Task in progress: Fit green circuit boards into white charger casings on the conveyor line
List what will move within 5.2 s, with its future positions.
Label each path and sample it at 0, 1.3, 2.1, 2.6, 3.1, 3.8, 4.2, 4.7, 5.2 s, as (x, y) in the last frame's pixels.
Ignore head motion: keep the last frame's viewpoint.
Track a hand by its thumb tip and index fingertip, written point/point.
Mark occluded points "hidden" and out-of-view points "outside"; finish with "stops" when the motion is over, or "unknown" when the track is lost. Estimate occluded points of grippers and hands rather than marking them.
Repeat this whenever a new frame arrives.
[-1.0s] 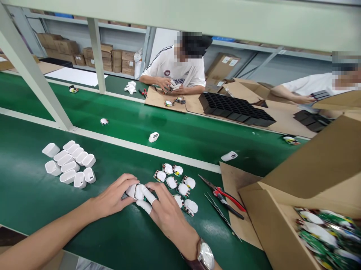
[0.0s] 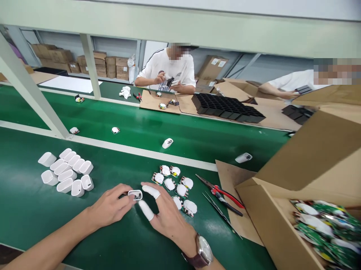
white charger casing: (134, 195) (179, 149) stops
white charger casing: (87, 182) (87, 182) (85, 182) (119, 192) (126, 194) (124, 195) (123, 197) (123, 200) (125, 204)
green circuit board with white pad: hidden (156, 184) (133, 191) (132, 198) (137, 197) (134, 199) (131, 198) (131, 200) (129, 201)
green circuit board with white pad: (74, 130) (132, 158) (132, 163) stops
left hand: (131, 200)/(134, 201) (127, 155)/(129, 145) (102, 186)/(97, 176) (118, 199)/(119, 199) (128, 201)/(130, 180) (127, 202)/(131, 186) (126, 202)/(131, 183) (127, 205)/(133, 186) (126, 209)/(132, 188)
right hand: (146, 200)/(143, 186) (165, 195)/(159, 192) (143, 202)/(136, 195) (140, 208)/(132, 199) (146, 203)/(141, 193) (145, 209)/(141, 201) (145, 210)/(139, 211) (144, 210)/(144, 221) (135, 210)/(126, 203)

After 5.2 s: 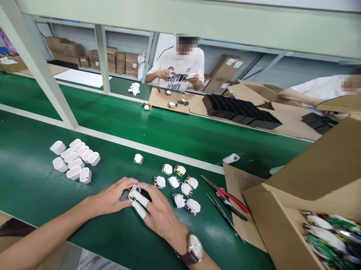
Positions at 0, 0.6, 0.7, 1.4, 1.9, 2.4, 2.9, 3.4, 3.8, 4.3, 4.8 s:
white charger casing: (133, 194) (131, 194) (133, 192) (126, 127) (233, 152) stops
white charger casing: (94, 158) (94, 158) (94, 158) (94, 158) (92, 159) (128, 178) (128, 180) (128, 181) (128, 182) (131, 181) (141, 173)
green circuit board with white pad: (138, 158) (138, 158) (138, 158) (138, 158) (139, 159) (143, 171) (137, 181) (134, 183) (135, 184) (133, 182) (141, 173)
green circuit board with white pad: (160, 181) (160, 181) (160, 181) (148, 193) stops
left hand: (131, 200)/(137, 182) (130, 202)/(137, 184) (131, 198)/(137, 189) (125, 131)/(125, 132) (98, 166)/(91, 163) (131, 188)/(129, 182) (129, 186)/(133, 168) (130, 186)/(135, 169) (131, 188)/(135, 171) (130, 188)/(134, 179) (136, 172)/(135, 176)
right hand: (140, 201)/(132, 194) (139, 202)/(133, 190) (142, 199)/(141, 183) (150, 195)/(150, 187) (145, 167)/(139, 164) (145, 174)/(143, 169) (146, 189)/(138, 175) (147, 192)/(136, 174) (148, 194)/(135, 178) (139, 191)/(135, 176) (146, 204)/(149, 193)

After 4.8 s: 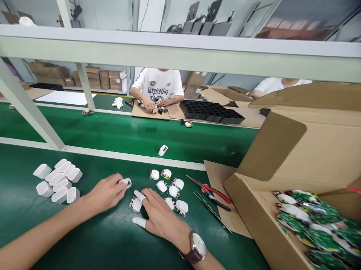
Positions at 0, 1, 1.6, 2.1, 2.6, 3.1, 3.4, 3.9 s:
white charger casing: (125, 183) (137, 144) stops
white charger casing: (73, 195) (93, 194) (125, 200) (128, 204) (129, 206) (131, 204) (128, 201) (114, 145)
green circuit board with white pad: (136, 204) (134, 199) (135, 197) (132, 200) (129, 201) (128, 200) (128, 198) hidden
left hand: (123, 184)/(123, 187) (93, 201)/(91, 203) (127, 210)/(131, 191) (130, 203)/(132, 192) (130, 209)/(134, 195) (126, 208)/(131, 198) (125, 203)/(126, 207) (120, 150)/(116, 151)
right hand: (137, 215)/(139, 202) (145, 205)/(136, 198) (142, 201)/(139, 188) (140, 207)/(134, 197) (136, 209)/(130, 199) (132, 210)/(127, 198) (145, 197)/(140, 186) (161, 183)/(159, 178)

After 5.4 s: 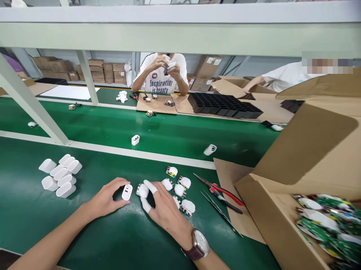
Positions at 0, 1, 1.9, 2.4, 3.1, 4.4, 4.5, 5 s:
white charger casing: (127, 192) (125, 197) (145, 140) (154, 146) stops
white charger casing: (65, 190) (65, 190) hidden hidden (104, 194) (128, 194) (127, 192) (126, 195)
green circuit board with white pad: (142, 191) (132, 197) hidden hidden hidden hidden hidden hidden
green circuit board with white pad: (167, 184) (167, 184) (149, 187) (147, 186) (145, 190) (140, 195) (139, 195) (136, 197)
left hand: (127, 199)/(130, 185) (130, 203)/(135, 190) (129, 146)/(125, 149) unknown
right hand: (147, 197)/(140, 187) (136, 206)/(130, 198) (156, 195)/(158, 198) (148, 195)/(152, 195) (152, 195)/(146, 191) (147, 201)/(140, 189) (146, 202)/(139, 190) (143, 203)/(134, 193)

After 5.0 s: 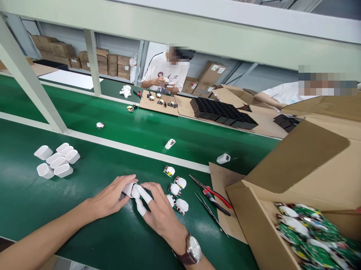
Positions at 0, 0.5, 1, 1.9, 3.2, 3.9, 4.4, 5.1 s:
white charger casing: (130, 188) (132, 190) (136, 193) (250, 161) stops
white charger casing: (63, 170) (63, 170) (63, 170) (63, 170) (128, 191) (126, 195) (128, 197) (134, 198)
green circuit board with white pad and yellow part: (169, 171) (169, 171) (169, 171) (141, 185) (144, 187) (135, 195) (133, 198) (132, 197)
green circuit board with white pad: (100, 125) (100, 125) (100, 125) (134, 140) (130, 175) stops
left hand: (127, 195)/(135, 176) (129, 198)/(136, 178) (129, 196)/(129, 201) (131, 145)/(135, 141) (127, 202)/(132, 183) (131, 201)/(134, 186) (130, 201)/(136, 187) (127, 203)/(130, 208)
right hand: (142, 198)/(135, 187) (135, 201)/(130, 191) (151, 191)/(143, 179) (151, 196)/(145, 189) (151, 193)/(145, 181) (142, 203)/(137, 190) (140, 204)/(133, 198) (150, 192)/(144, 182)

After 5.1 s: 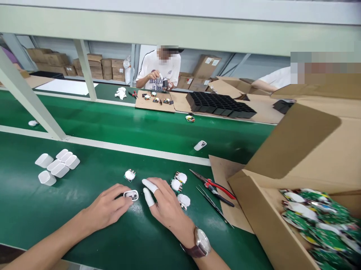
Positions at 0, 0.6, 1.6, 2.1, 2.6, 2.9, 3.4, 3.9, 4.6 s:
white charger casing: (131, 196) (114, 132) (149, 136) stops
white charger casing: (72, 161) (72, 161) (72, 161) (125, 191) (126, 190) (126, 189) (128, 192) (129, 193) (133, 159)
green circuit board with white pad: (130, 175) (130, 187) (140, 186) (135, 189) (135, 191) (133, 191) (132, 192) hidden hidden
green circuit board with white pad: hidden hidden hidden hidden hidden hidden hidden (167, 203) (158, 192)
left hand: (128, 203)/(131, 207) (118, 132)/(116, 133) (127, 201)/(123, 179) (124, 199)/(132, 189) (126, 195)/(129, 176) (126, 195)/(130, 178) (128, 199)/(130, 179) (125, 199)/(131, 195) (135, 152)/(131, 157)
right hand: (149, 190)/(142, 180) (136, 199)/(131, 194) (147, 190)/(141, 181) (144, 196)/(137, 184) (143, 199)/(136, 187) (145, 200)/(136, 194) (136, 202)/(130, 193) (136, 199)/(131, 188) (166, 199)/(158, 194)

